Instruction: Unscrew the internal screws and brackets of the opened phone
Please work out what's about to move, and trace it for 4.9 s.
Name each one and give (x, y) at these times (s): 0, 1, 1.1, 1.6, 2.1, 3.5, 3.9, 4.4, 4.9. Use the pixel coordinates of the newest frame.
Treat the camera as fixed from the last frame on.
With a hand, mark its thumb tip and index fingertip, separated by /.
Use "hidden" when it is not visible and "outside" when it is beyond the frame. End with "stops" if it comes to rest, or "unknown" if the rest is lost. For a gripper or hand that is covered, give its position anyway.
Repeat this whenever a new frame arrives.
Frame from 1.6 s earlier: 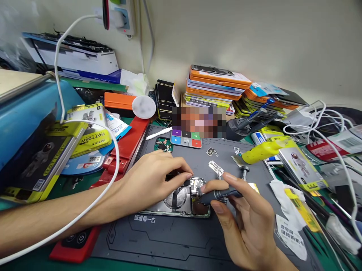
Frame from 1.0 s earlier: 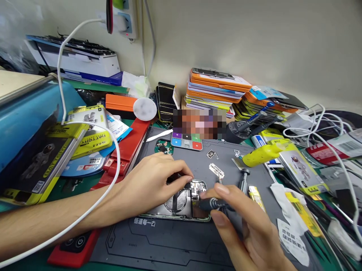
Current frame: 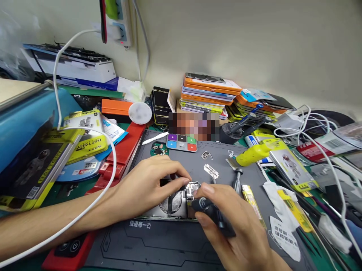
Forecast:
gray precision screwdriver: (212, 212) (246, 212) (279, 206) (239, 188) (235, 186) (227, 181) (225, 181) (224, 180) (222, 180)
left hand: (187, 179)/(188, 183) (188, 185)/(190, 186) (189, 189)/(192, 190) (193, 193)/(193, 196) (191, 195)/(191, 198) (195, 203)/(195, 204) stops
right hand: (209, 210)/(202, 190) (202, 208)/(213, 169) (208, 205)/(222, 161) (239, 194)/(257, 161) (219, 202)/(230, 160) (234, 180)/(239, 151) (231, 178)/(234, 152) (230, 177)/(231, 153) (228, 178)/(229, 152)

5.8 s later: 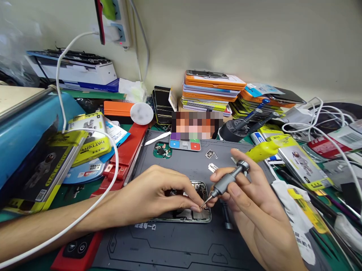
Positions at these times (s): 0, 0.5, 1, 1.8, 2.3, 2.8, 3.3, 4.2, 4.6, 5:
gray precision screwdriver: (226, 181) (225, 182) (224, 182) (227, 196) (222, 198) (215, 203) (214, 203) (218, 213) (220, 213) (247, 184)
left hand: (202, 209)/(203, 211) (202, 210)/(204, 211) (203, 212)/(205, 213) (192, 171)/(176, 191) (191, 173)/(174, 192) (191, 175)/(175, 192) (192, 178)/(175, 192) (196, 182)/(186, 185) (196, 191)/(193, 193) (197, 194)/(196, 200)
right hand: (231, 177)/(232, 149) (230, 177)/(228, 151) (231, 177)/(229, 151) (223, 198)/(233, 173) (218, 205)/(225, 179) (233, 218)/(213, 188) (231, 210)/(212, 187) (219, 210)/(207, 195) (216, 209)/(208, 194) (245, 190)/(269, 153)

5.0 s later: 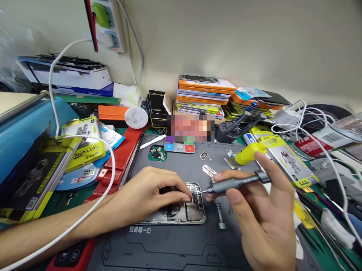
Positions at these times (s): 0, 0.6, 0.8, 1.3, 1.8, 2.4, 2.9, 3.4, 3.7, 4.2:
gray precision screwdriver: (235, 183) (224, 183) (225, 182) (225, 183) (225, 181) (222, 180) (220, 181) (219, 180) (221, 179) (223, 195)
left hand: (190, 195)/(189, 201) (189, 193)/(190, 199) (190, 197)/(189, 200) (191, 200)/(188, 200) (189, 197)/(193, 200) (189, 199)/(196, 202) (189, 200)/(197, 203) (190, 201)/(195, 205) (191, 196)/(199, 194) (191, 222)/(180, 220)
right hand: (233, 189)/(254, 153) (227, 188)/(236, 158) (228, 186)/(238, 159) (229, 186)/(238, 159) (230, 182)/(237, 155) (227, 179)/(231, 154) (226, 179)/(229, 155) (223, 178)/(226, 154) (230, 175)/(227, 151) (217, 196)/(223, 175)

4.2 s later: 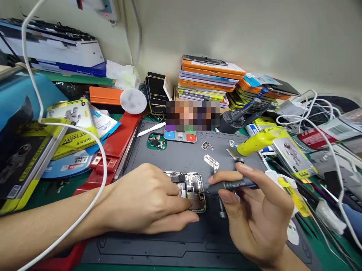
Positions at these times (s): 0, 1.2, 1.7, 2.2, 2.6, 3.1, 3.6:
gray precision screwdriver: (231, 186) (214, 190) (214, 190) (214, 193) (217, 195) (214, 192) (213, 192)
left hand: (193, 213)/(180, 210) (190, 210)/(182, 209) (190, 212)/(182, 209) (192, 212)/(180, 210) (192, 214)/(179, 211) (190, 216)/(202, 207) (190, 211)/(194, 207)
right hand: (222, 187)/(235, 165) (232, 193)/(217, 174) (228, 190)/(215, 172) (226, 195)/(211, 180) stops

